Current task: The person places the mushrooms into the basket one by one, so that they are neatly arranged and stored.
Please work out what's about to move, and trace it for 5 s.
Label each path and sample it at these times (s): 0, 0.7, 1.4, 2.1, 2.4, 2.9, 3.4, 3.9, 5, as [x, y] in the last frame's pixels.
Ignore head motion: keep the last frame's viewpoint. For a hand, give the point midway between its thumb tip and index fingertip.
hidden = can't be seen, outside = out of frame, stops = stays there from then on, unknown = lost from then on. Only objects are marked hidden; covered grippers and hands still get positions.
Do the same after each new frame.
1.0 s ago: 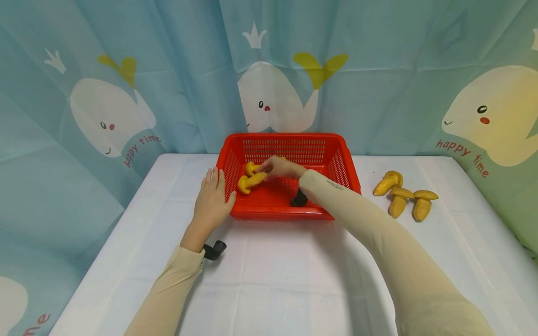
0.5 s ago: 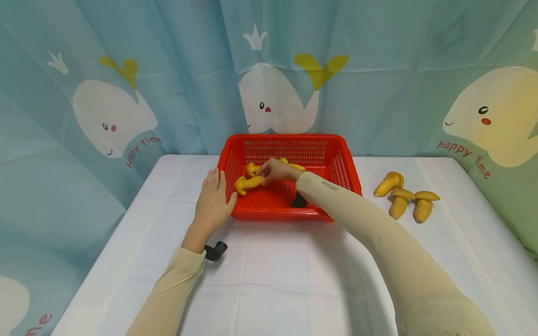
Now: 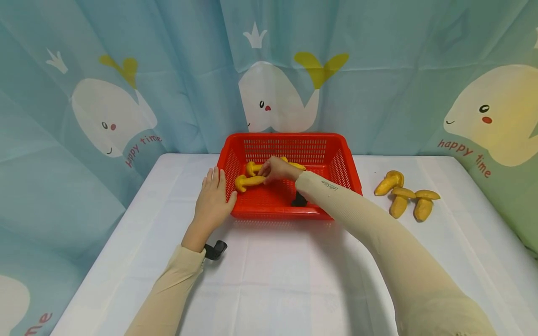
right hand: [261, 180] [263, 177] [263, 171] [268, 163] [276, 157] [301, 148] [335, 146] [376, 149] [441, 178]

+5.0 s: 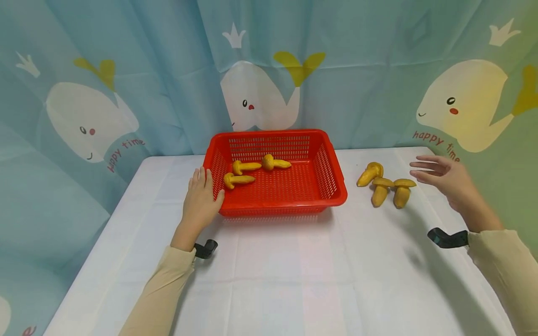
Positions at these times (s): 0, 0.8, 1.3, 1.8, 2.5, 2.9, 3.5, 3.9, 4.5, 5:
right hand: [414, 167] [419, 185] [412, 189] [407, 188] [408, 186] [408, 186] [407, 193] [408, 196] [411, 196] [414, 196]

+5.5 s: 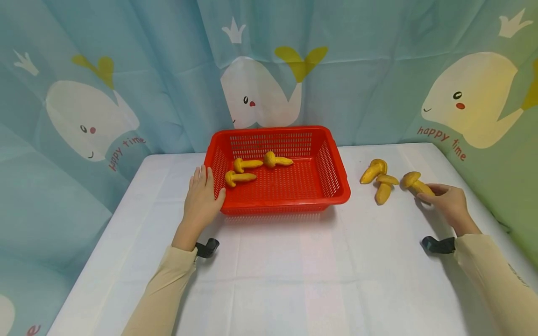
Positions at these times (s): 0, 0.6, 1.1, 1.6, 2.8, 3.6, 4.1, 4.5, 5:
yellow mushroom: [418, 185] [419, 183] [418, 182] [418, 180] [426, 170] [432, 150] [430, 137] [422, 128] [403, 121]
right hand: [423, 190] [423, 185] [418, 183] [421, 183] [430, 173] [439, 154] [436, 141] [425, 131] [406, 122]

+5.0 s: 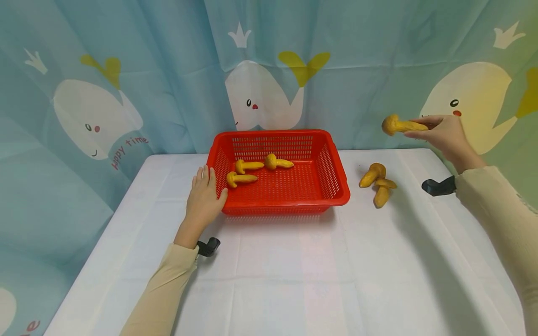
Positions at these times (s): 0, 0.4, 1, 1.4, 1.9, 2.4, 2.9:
yellow mushroom: [402, 126] [383, 121] [342, 115] [322, 116] [303, 120] [291, 126] [280, 134]
right hand: [405, 127] [386, 122] [349, 116] [328, 116] [310, 119] [296, 123] [286, 132]

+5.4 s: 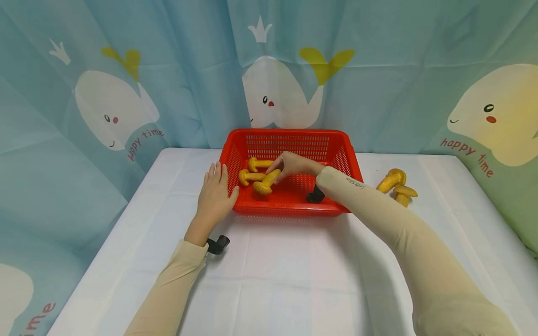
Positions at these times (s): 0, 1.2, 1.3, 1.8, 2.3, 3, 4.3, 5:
yellow mushroom: [266, 182] [266, 190] [266, 190] [263, 189] [259, 191] stops
right hand: [270, 179] [272, 184] [272, 184] [273, 183] [270, 187] [271, 185] [285, 157] [321, 143]

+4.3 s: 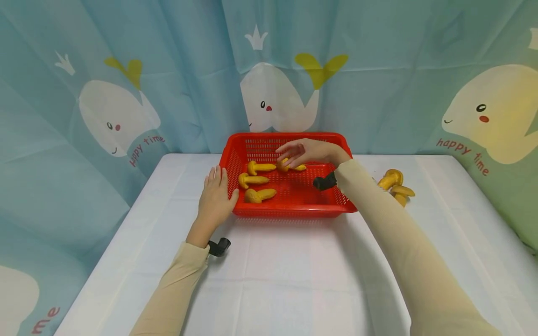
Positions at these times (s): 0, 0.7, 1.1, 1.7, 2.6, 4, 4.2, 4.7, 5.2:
right hand: [283, 159] [317, 145] [339, 141] [382, 147] [413, 182] [411, 197] [410, 197] [412, 200] [409, 204]

